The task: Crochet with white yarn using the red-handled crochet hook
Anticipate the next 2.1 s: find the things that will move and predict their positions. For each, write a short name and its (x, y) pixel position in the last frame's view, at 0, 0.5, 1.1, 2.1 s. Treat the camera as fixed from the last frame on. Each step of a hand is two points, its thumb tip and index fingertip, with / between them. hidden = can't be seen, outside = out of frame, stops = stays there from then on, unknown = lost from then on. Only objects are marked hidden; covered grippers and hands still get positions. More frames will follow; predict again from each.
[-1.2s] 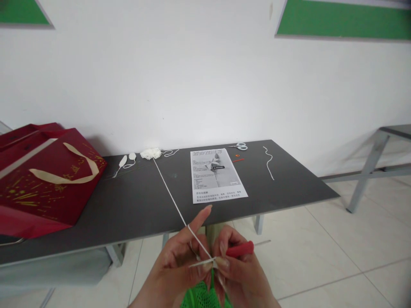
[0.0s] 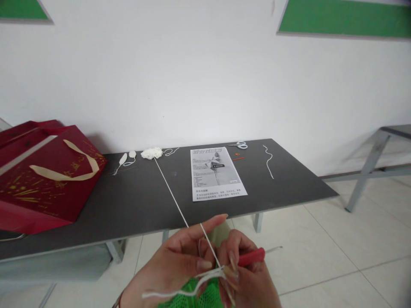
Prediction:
red-handled crochet hook: (245, 260) (244, 258) (250, 272) (245, 280)
white yarn crochet piece: (218, 273) (225, 279) (223, 292) (209, 265)
left hand: (209, 267)/(220, 220) (193, 294)/(221, 232) outside/(232, 234) (207, 274)/(212, 213)
right hand: (226, 266)/(231, 264) (235, 270)/(239, 265) (226, 286)/(241, 284) (219, 279)/(213, 280)

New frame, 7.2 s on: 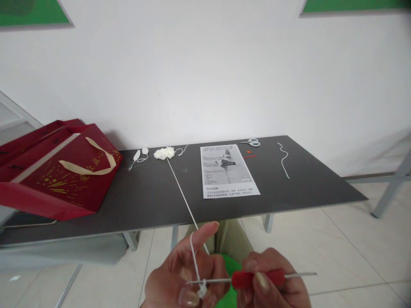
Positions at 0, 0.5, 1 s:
white yarn crochet piece: (202, 290) (204, 281) (205, 275)
left hand: (198, 259)/(213, 230) (195, 296)/(205, 224) (195, 247)/(207, 220)

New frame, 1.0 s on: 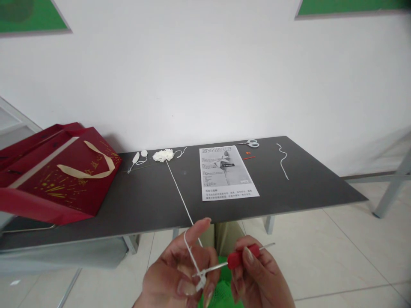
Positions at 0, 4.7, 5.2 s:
white yarn crochet piece: (201, 281) (202, 261) (201, 277)
left hand: (191, 252)/(203, 225) (198, 268)/(199, 203) (198, 283)/(207, 230)

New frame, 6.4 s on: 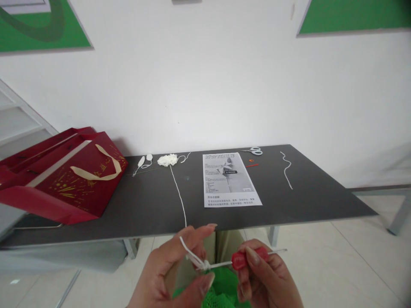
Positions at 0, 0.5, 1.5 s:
red-handled crochet hook: (244, 258) (243, 255) (237, 270)
white yarn crochet piece: (205, 266) (203, 260) (206, 257)
left hand: (209, 272)/(207, 230) (204, 256)/(209, 248) (212, 261)/(209, 225)
right hand: (245, 246)/(240, 253) (243, 244)/(238, 248) (250, 285)/(238, 273)

